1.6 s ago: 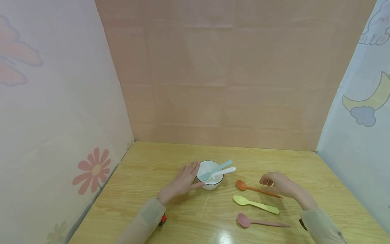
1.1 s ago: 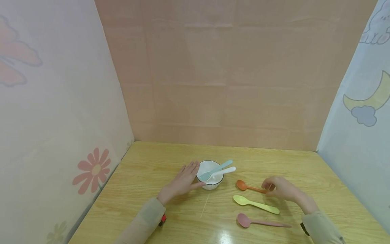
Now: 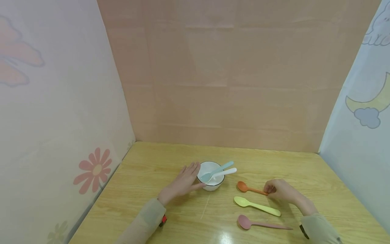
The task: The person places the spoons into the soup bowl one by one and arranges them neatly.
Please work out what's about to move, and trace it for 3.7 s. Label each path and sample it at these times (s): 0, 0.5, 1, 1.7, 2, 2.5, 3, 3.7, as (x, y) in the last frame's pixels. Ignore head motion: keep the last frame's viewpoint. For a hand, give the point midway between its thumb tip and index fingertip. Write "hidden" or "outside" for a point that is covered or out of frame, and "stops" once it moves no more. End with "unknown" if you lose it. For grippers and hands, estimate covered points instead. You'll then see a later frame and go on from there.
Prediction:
orange spoon: (257, 191) (257, 191) (257, 191) (258, 188) (259, 184) (261, 175) (260, 168) (252, 158)
right hand: (271, 199) (271, 198) (271, 198) (273, 195) (275, 191) (277, 182) (276, 173) (267, 162)

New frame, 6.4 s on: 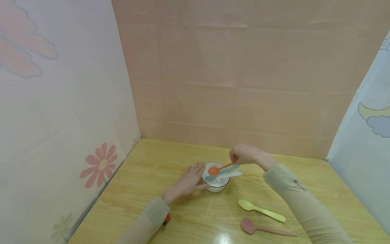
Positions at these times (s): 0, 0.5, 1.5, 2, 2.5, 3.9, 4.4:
right hand: (241, 164) (237, 165) (232, 166) (236, 163) (244, 164) (263, 188) (268, 198)

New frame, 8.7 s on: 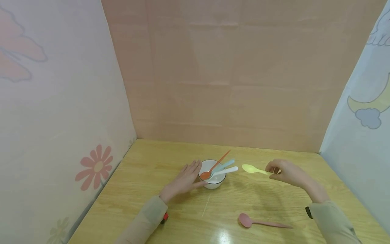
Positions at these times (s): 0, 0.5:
right hand: (272, 177) (266, 171)

